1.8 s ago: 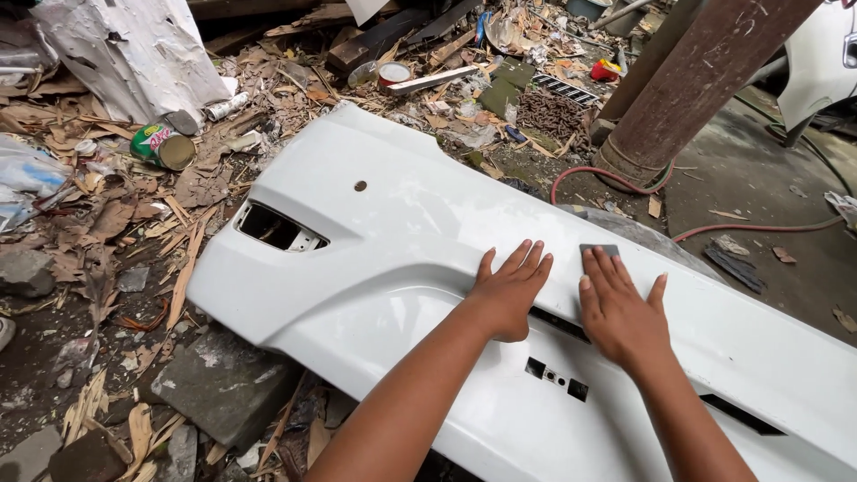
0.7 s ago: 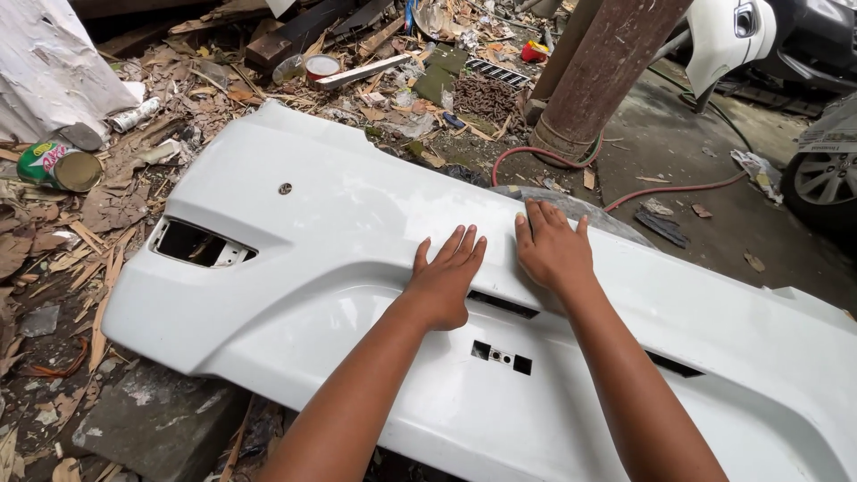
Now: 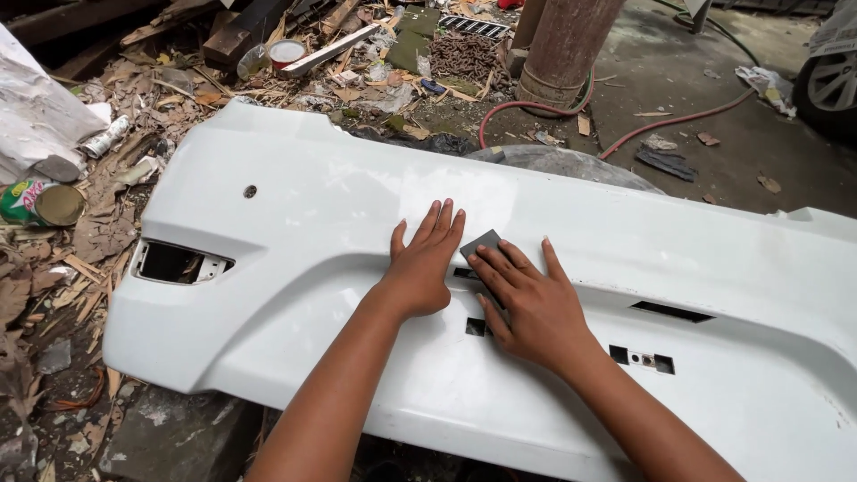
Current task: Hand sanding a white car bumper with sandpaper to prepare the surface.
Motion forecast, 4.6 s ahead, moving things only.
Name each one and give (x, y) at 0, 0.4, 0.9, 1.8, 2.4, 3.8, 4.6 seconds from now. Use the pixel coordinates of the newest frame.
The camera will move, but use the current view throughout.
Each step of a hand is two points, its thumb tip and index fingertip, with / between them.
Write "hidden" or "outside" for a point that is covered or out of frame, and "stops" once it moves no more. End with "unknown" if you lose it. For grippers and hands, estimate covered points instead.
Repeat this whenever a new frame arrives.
dark gray sandpaper piece: (485, 252) (487, 252) (491, 250) (485, 248) (522, 167) (492, 256) (526, 182)
right hand: (484, 299)/(472, 257) (490, 287)/(474, 260) (494, 278)/(477, 260) (482, 278)/(469, 257) (510, 174)/(510, 167) (492, 284)/(477, 255) (521, 175)/(521, 161)

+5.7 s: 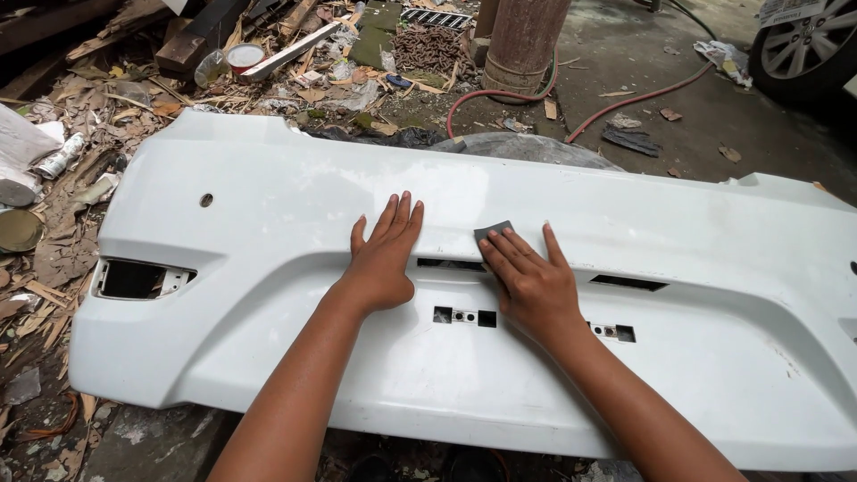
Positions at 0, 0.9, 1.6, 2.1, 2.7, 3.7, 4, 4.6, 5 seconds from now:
dark gray sandpaper piece: (495, 238) (448, 239) (446, 237) (451, 238) (455, 237) (458, 234) (474, 271) (454, 312) (446, 302)
left hand: (384, 280)/(418, 208) (389, 280)/(419, 206) (402, 278)/(419, 208) (401, 280)/(420, 207) (421, 266)/(421, 208) (420, 236)/(422, 205) (412, 256)/(411, 231) (411, 291)/(407, 286) (413, 288)/(398, 281)
right hand: (492, 264)/(480, 243) (442, 273)/(433, 245) (456, 285)/(435, 243) (477, 277)/(440, 246) (488, 276)/(448, 245) (462, 262)/(442, 244) (497, 260)/(477, 246) (461, 293)/(454, 283) (458, 273)/(477, 319)

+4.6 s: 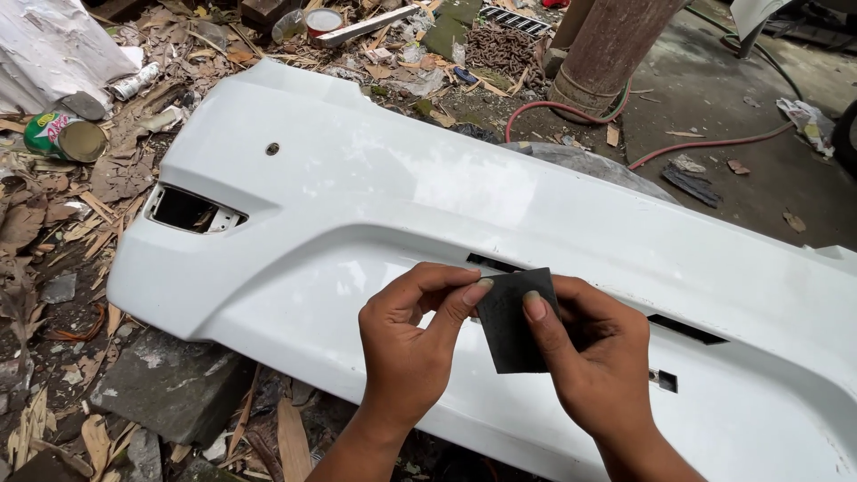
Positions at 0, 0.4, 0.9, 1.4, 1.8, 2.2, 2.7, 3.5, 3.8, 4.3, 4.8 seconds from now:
dark gray sandpaper piece: (520, 320) (515, 308) (525, 272) (505, 243) (525, 186) (565, 174) (504, 178) (570, 184) (512, 186) (505, 214) (472, 241)
left hand: (481, 287)/(477, 281) (484, 285)/(469, 274) (472, 266)/(475, 256) (430, 207)/(413, 178) stops
right hand: (530, 302)/(519, 290) (533, 280)/(542, 333) (521, 263)/(515, 244) (472, 271)/(488, 228) (489, 202)/(511, 171) (535, 177)/(557, 163) (464, 181)/(491, 163) (529, 182)/(562, 170) (473, 192)/(497, 170) (463, 239)/(486, 200) (437, 293)/(447, 232)

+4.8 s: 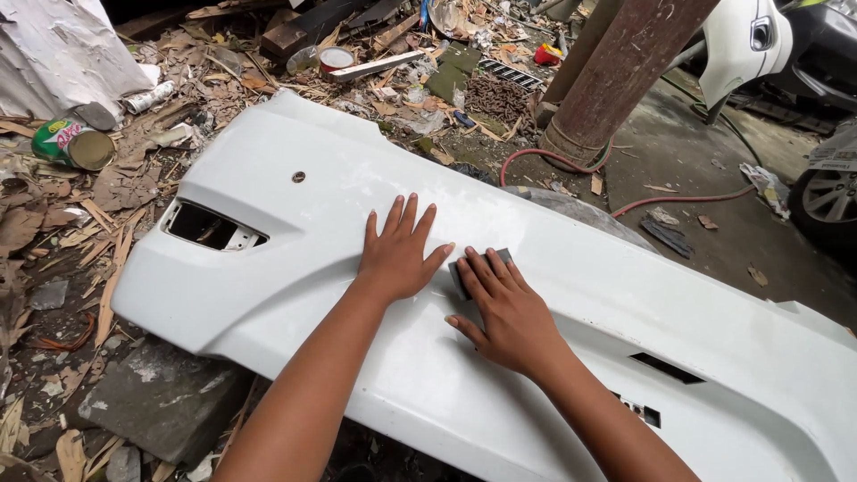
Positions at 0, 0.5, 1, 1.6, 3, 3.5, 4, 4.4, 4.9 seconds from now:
dark gray sandpaper piece: (482, 273) (503, 293) (494, 271) (498, 285) (534, 289) (543, 232) (540, 227) (509, 274) (505, 280)
left hand: (450, 243)/(432, 211) (445, 239)/(432, 209) (435, 239)/(431, 208) stops
right hand: (448, 319)/(459, 263) (474, 345)/(480, 284) (473, 314)/(475, 262) (479, 331)/(476, 277) (510, 319)/(517, 274) (514, 241)/(534, 217) (507, 239)/(530, 214) (479, 317)/(491, 267) (485, 316)/(484, 273)

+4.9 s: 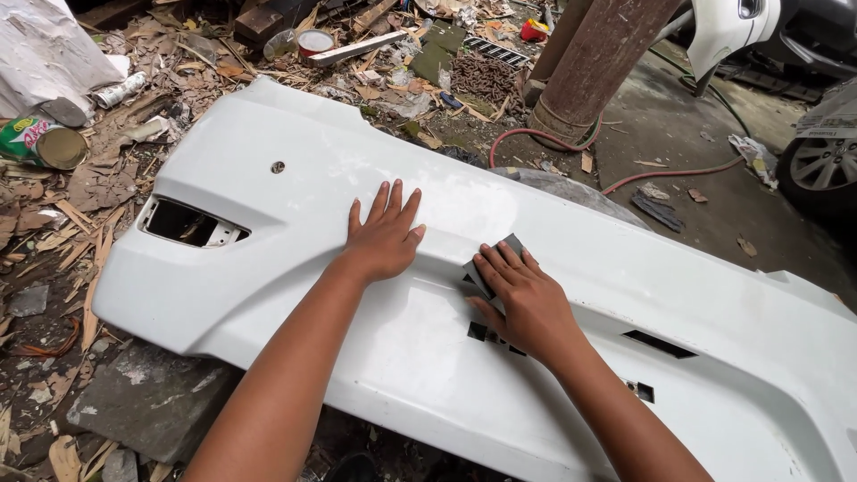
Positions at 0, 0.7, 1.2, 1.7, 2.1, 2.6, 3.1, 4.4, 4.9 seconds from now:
dark gray sandpaper piece: (494, 264) (517, 269) (508, 279) (485, 256) (496, 265) (493, 253) (482, 226) (459, 240) (472, 223)
right hand: (476, 300)/(473, 257) (517, 297)/(493, 271) (509, 312)/(486, 280) (462, 290)/(464, 247) (486, 294)/(467, 260) (506, 247)/(494, 234) (461, 243)/(500, 200) (450, 254)/(451, 239) (448, 250)/(462, 218)

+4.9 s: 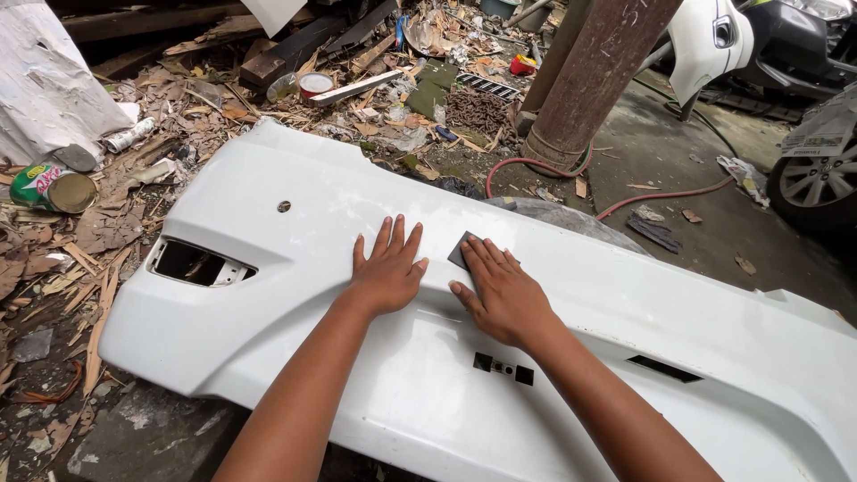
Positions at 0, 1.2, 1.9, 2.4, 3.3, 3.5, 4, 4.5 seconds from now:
dark gray sandpaper piece: (473, 254) hidden (459, 241) (489, 224) (522, 219) (503, 247) (481, 292) (465, 288)
right hand: (451, 281)/(463, 250) (467, 194)/(486, 205) (419, 253)/(428, 230) (455, 228)/(465, 211) (489, 229)/(514, 208) (460, 266)/(484, 234) (432, 349)/(454, 283) (420, 352)/(438, 278)

